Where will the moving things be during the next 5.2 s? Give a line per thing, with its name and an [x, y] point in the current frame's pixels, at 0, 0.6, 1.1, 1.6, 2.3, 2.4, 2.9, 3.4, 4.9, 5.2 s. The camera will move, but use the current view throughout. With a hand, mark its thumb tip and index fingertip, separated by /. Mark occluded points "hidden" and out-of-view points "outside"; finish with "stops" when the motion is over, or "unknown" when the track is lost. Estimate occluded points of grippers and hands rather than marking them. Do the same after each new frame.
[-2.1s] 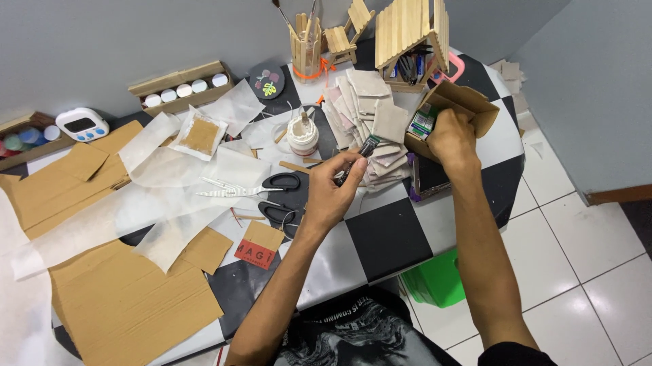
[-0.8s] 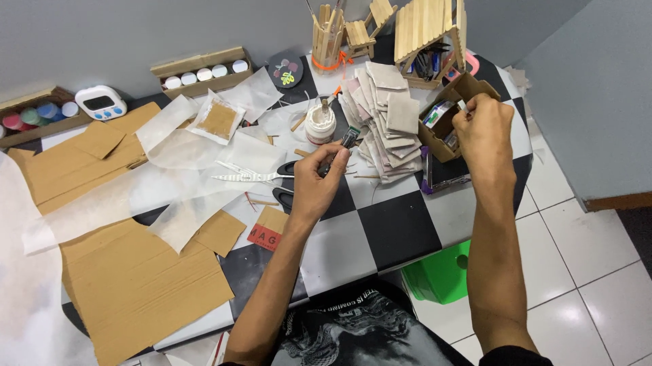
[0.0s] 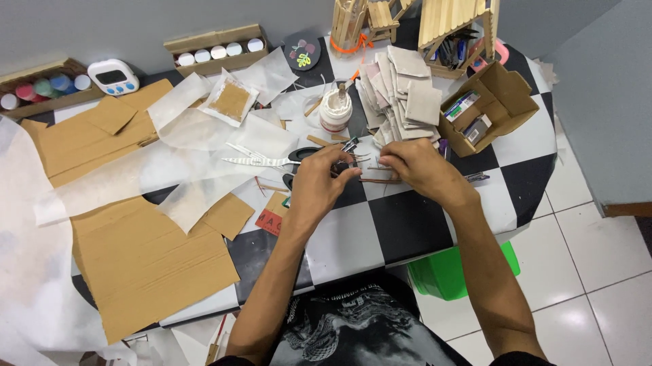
small green and metal stapler: [344, 155] [332, 147] [327, 144] [306, 165] [292, 166] [293, 169] [294, 174] [289, 173] [288, 178] [285, 176]
small strip of staples: hidden hidden hidden [371, 145] [338, 148] [333, 146] hidden hidden hidden hidden
left hand: [359, 169]/[352, 162] [341, 152]/[342, 154] [341, 146]/[341, 154] [311, 154]/[311, 131] [298, 171]/[296, 130] [303, 174]/[299, 132] [308, 183]/[295, 132] [302, 185]/[287, 133] stops
right hand: [382, 156]/[379, 158] [384, 153]/[378, 151] [378, 165]/[387, 166] [376, 148]/[369, 156] [344, 157]/[336, 146] [339, 151]/[331, 142] [304, 149]/[295, 153] [298, 150]/[285, 152] [295, 163]/[288, 171] [293, 160]/[289, 153]

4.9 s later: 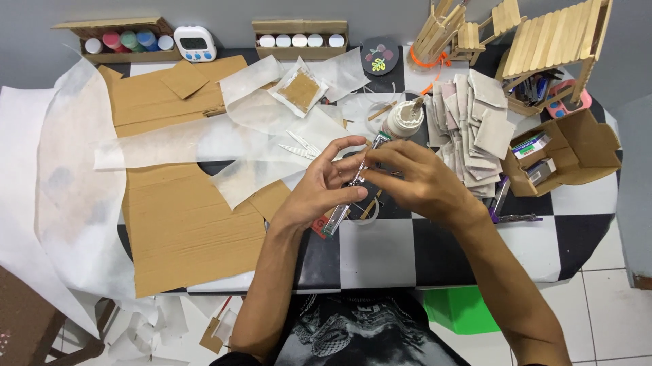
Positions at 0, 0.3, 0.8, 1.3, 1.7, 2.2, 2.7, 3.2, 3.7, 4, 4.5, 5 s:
left hand: [368, 197]/[365, 140] [368, 194]/[361, 138] [370, 196]/[362, 139] [369, 192]/[358, 135] [369, 193]/[357, 136] [365, 191]/[353, 136] [366, 191]/[353, 136] [366, 192]/[354, 138] [368, 189]/[357, 136] [367, 190]/[354, 134] [367, 189]/[353, 132] [365, 191]/[354, 138]
right hand: [372, 169]/[363, 175] [367, 165]/[365, 158] [368, 163]/[368, 161] [362, 158]/[363, 160] [364, 156]/[366, 160] [358, 158]/[359, 159] [359, 155]/[358, 159] [360, 154]/[361, 158] [358, 153]/[364, 157] [367, 148]/[365, 147] [359, 162]/[369, 120] [363, 155]/[368, 128]

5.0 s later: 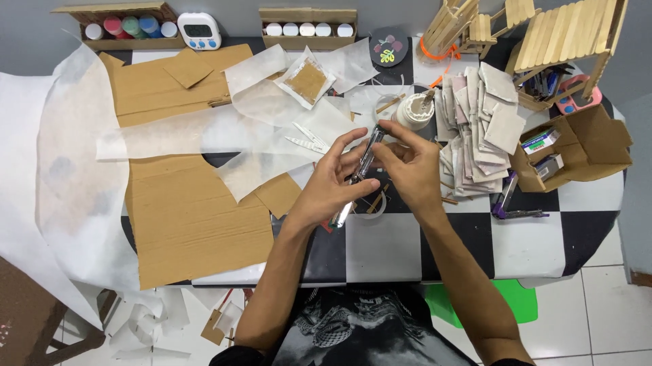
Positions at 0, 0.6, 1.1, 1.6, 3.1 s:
small green and metal stapler: [360, 173] [356, 178] [347, 181] [357, 186] [319, 135]
left hand: [376, 185]/[365, 131] [375, 190]/[362, 135] [364, 161]/[366, 157] [355, 166]/[369, 152] [317, 135]/[330, 121]
right hand: [374, 148]/[379, 121] [369, 157]/[370, 129] [377, 141]/[368, 132] [376, 137]/[367, 128] [380, 170]/[387, 159]

